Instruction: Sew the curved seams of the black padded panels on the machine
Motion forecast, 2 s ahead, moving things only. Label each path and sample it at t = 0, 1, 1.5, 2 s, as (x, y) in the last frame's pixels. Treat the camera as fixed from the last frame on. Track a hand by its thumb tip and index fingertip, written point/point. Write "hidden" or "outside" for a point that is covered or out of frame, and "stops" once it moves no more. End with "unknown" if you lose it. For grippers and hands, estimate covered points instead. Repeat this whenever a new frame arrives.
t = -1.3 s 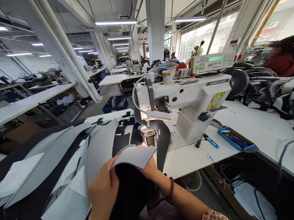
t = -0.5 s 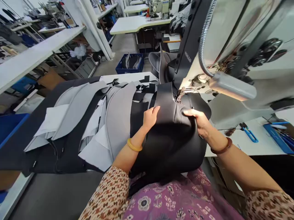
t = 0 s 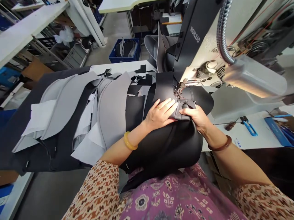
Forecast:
black padded panel with grey backing: (170, 134) (175, 130) (175, 130) (175, 127)
left hand: (176, 121)/(177, 105) (177, 109)/(180, 100) (177, 108)/(181, 100) (173, 104)/(180, 99)
right hand: (180, 111)/(179, 107) (187, 94)/(195, 98) (186, 93)/(195, 97) (187, 89)/(192, 93)

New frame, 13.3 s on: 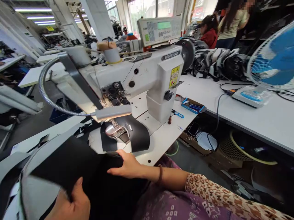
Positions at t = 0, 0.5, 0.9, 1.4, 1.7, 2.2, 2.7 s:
black padded panel with grey backing: (94, 180) (109, 186) (139, 156) (136, 158) (136, 155) (136, 152) (136, 151)
left hand: (81, 182)/(81, 176) (70, 172)/(74, 182) (100, 139)/(102, 152) (124, 148)/(115, 136) (126, 142)/(123, 131) (120, 140)/(124, 128) (120, 139)/(123, 128)

